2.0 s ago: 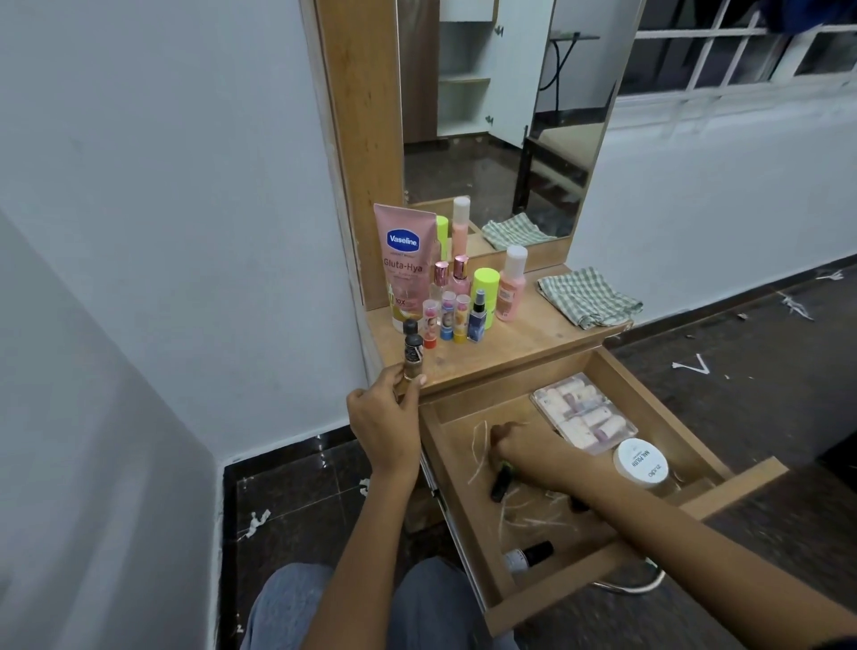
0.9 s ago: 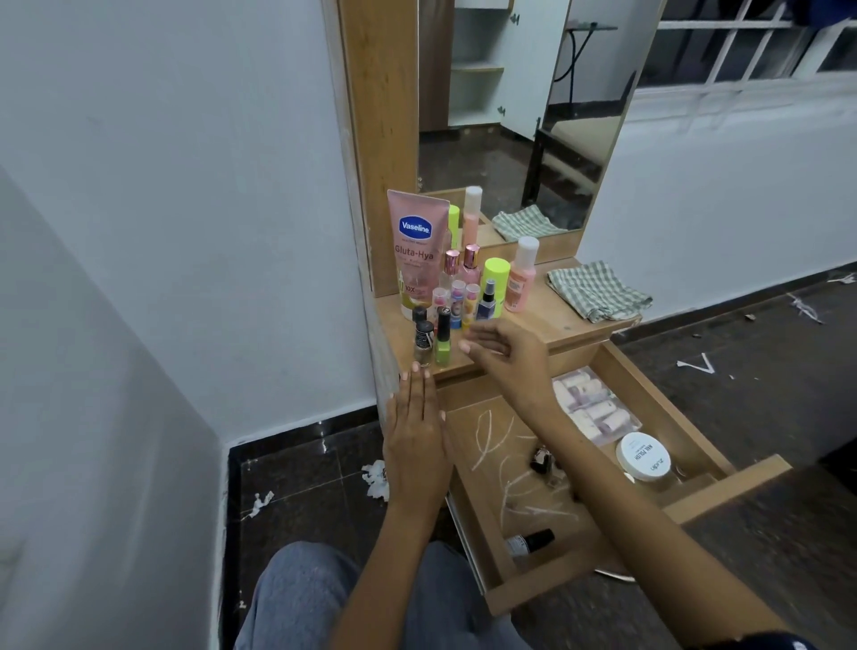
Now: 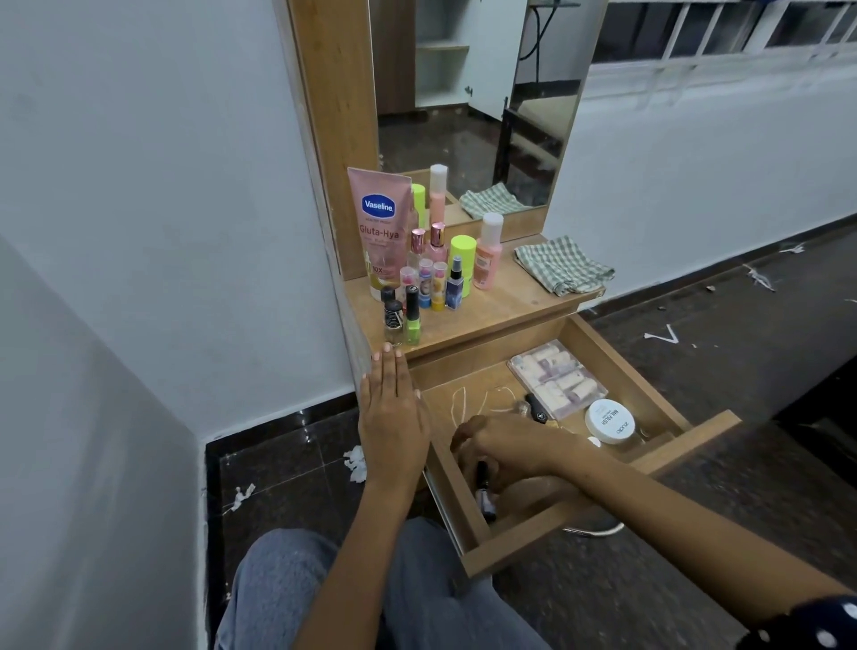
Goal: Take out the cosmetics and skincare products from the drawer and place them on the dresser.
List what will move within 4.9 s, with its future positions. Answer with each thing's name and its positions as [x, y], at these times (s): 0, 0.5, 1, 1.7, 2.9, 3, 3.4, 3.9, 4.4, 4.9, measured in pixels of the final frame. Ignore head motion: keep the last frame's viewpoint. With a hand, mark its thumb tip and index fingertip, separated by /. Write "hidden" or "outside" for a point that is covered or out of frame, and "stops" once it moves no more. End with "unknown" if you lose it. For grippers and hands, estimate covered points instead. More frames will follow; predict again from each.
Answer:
pale blue nail polish: [483, 492] [484, 437] [432, 313] stops
clear nail polish with black label: [513, 429] [513, 429] [513, 429] [516, 428] [484, 292] [479, 296] [456, 304] stops
beige nail polish: hidden hidden hidden [533, 440] hidden hidden hidden [534, 434] [488, 314] [478, 296]
right hand: [490, 486]/[459, 476] [492, 438]/[479, 428] [426, 326]/[433, 313] [507, 394]/[520, 378] [479, 302]/[471, 306] [462, 311]/[475, 302] [450, 326]/[468, 301] [539, 437]/[526, 415] [486, 322]/[490, 299] [485, 309]/[489, 281]

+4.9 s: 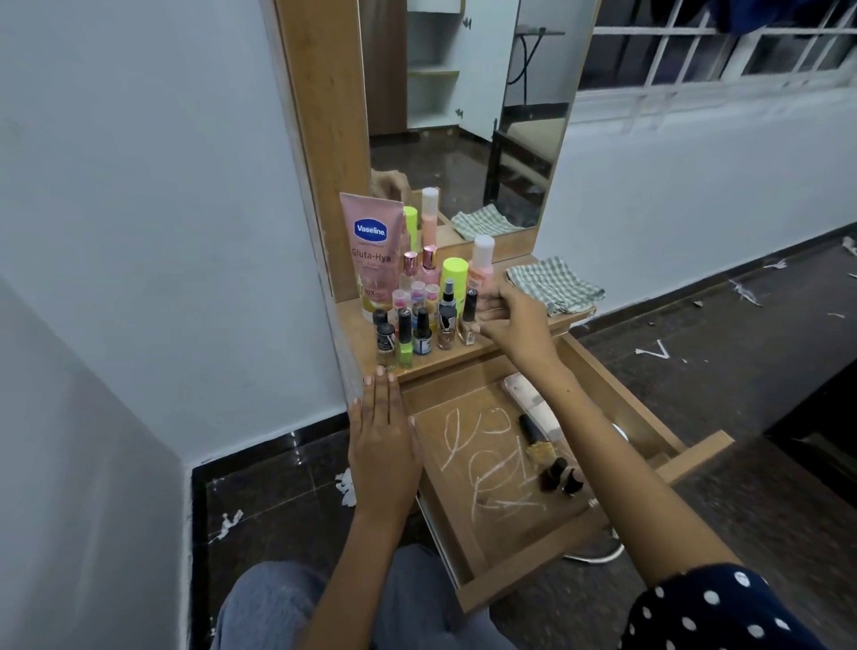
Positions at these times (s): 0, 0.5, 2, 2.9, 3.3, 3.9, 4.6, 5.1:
dark brown nail polish: [553, 474] [550, 479] [476, 311] stops
yellow nail polish: [536, 442] [536, 442] [536, 442] [496, 354] [435, 340] [429, 334] stops
dark nail polish with white cap: [574, 481] [574, 481] [574, 481] [574, 481] [574, 481] [574, 481] [580, 481] [436, 396]
right hand: [476, 331]/[480, 303] [544, 468]/[541, 444] [533, 358]/[525, 349] [486, 355]/[496, 344] [426, 336]/[443, 328] [418, 352]/[437, 345] [562, 470]/[574, 448] [429, 401]/[443, 381]

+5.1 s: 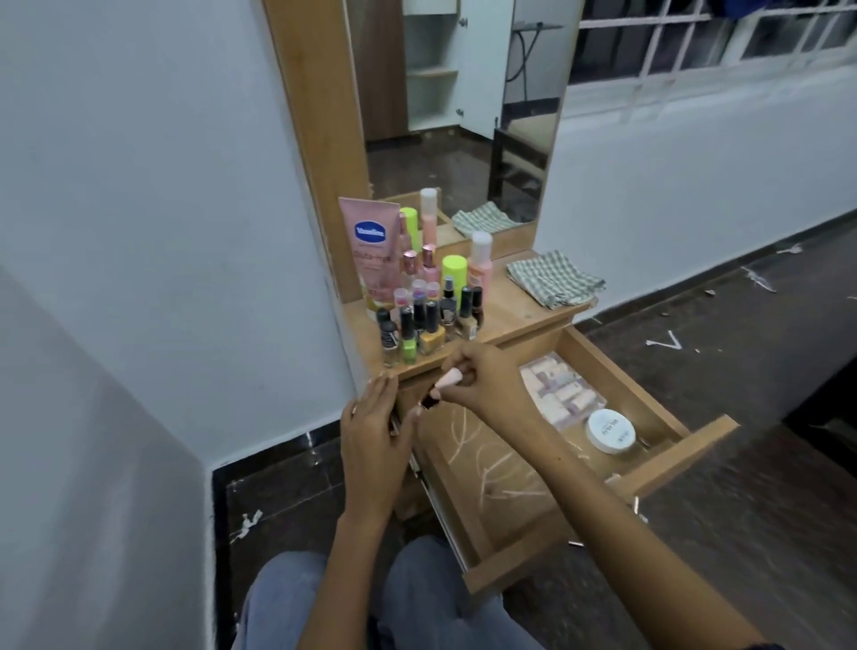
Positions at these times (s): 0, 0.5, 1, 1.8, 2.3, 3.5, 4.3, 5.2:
dark nail polish with white cap: [441, 389] [350, 351] [374, 330] stops
clear box of press-on nails: [561, 390] [561, 390] [561, 390] [553, 387] [553, 385] [554, 321] [520, 284] [507, 279]
left hand: [418, 405]/[397, 372] [372, 356]/[354, 343] [376, 347]/[366, 319] [484, 389]/[468, 346] [490, 392]/[467, 351] stops
right hand: [435, 395]/[448, 375] [409, 376]/[414, 366] [462, 406]/[461, 405] [527, 401]/[562, 363] [518, 410]/[562, 372] [532, 357]/[576, 316] [515, 319]/[524, 303] [613, 455]/[602, 422]

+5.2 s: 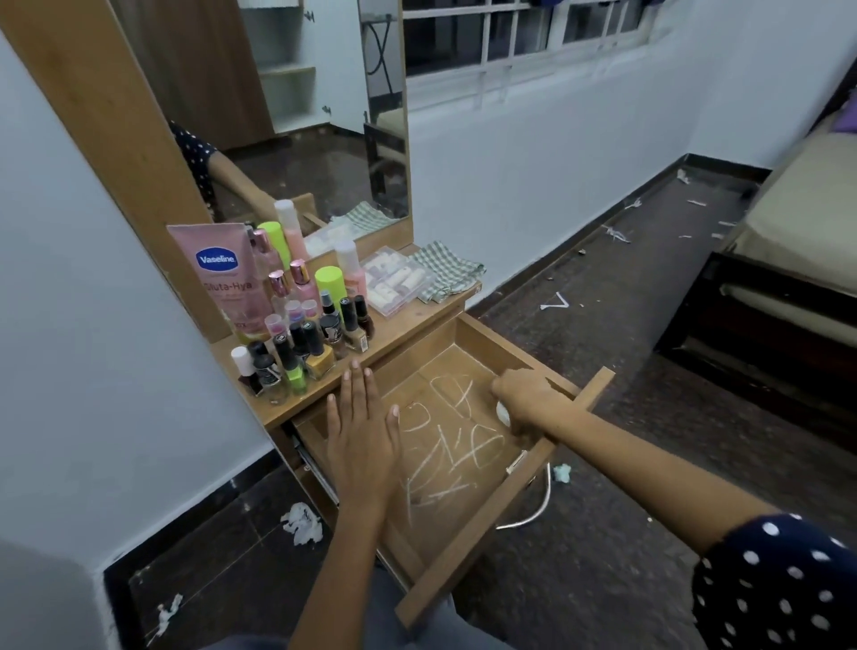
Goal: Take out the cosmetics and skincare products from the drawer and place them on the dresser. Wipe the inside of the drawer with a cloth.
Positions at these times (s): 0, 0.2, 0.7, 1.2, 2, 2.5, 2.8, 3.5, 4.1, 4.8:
round white jar: [513, 410] [508, 413] [394, 271] [381, 280] stops
green checkered cloth: [446, 269] [446, 269] [446, 269] [434, 259] [438, 263] [439, 278] [444, 277] [471, 369] [431, 439] [361, 449]
left hand: [391, 404]/[363, 368] [391, 402]/[362, 368] [389, 404]/[361, 372] [419, 400]/[400, 359] [427, 329]/[401, 291] [415, 337]/[402, 291] [413, 339]/[403, 292] [399, 387]/[381, 341] [363, 482]/[330, 432] [364, 481]/[330, 429]
right hand: [521, 428]/[506, 399] [514, 424]/[497, 398] [390, 298]/[400, 268] [434, 284]/[432, 266] [435, 303]/[427, 278] [433, 326]/[435, 292] [447, 315]/[430, 286] [476, 347]/[467, 346] [450, 385]/[438, 391] [379, 467]/[356, 448]

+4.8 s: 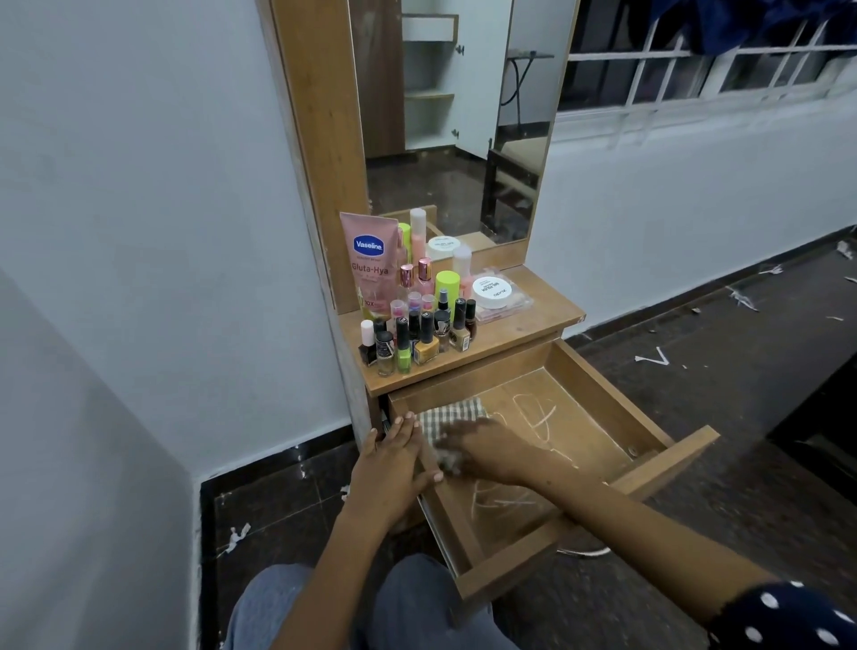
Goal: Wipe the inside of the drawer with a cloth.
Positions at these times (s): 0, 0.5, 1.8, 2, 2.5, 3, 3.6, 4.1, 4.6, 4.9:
green checkered cloth: [454, 429] [462, 429] [518, 413] [469, 433] [553, 419] [529, 401] [540, 395] [568, 439] [539, 425] [467, 446]
right hand: [454, 458]/[436, 435] [435, 465]/[421, 437] [485, 425]/[488, 394] [449, 471]/[435, 434] [517, 438]/[532, 396] [503, 421]/[505, 388] [499, 407]/[532, 372] [534, 432]/[566, 405] [523, 428]/[533, 407] [450, 484]/[436, 447]

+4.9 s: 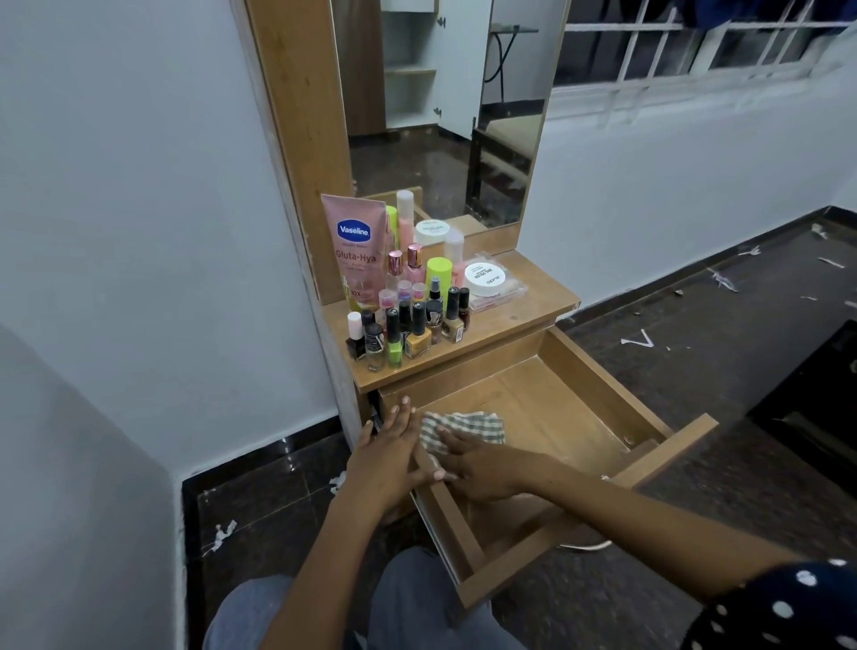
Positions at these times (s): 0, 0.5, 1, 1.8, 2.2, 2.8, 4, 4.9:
green checkered cloth: [462, 440] [467, 448] [460, 440] [528, 437] [484, 484] [539, 458] [549, 437] [581, 425]
right hand: [445, 480]/[429, 442] [467, 483]/[440, 459] [458, 480]/[427, 452] [536, 458]/[500, 432] [503, 511]/[461, 498] [522, 451]/[509, 441] [490, 461]/[516, 419] [507, 443]/[570, 414]

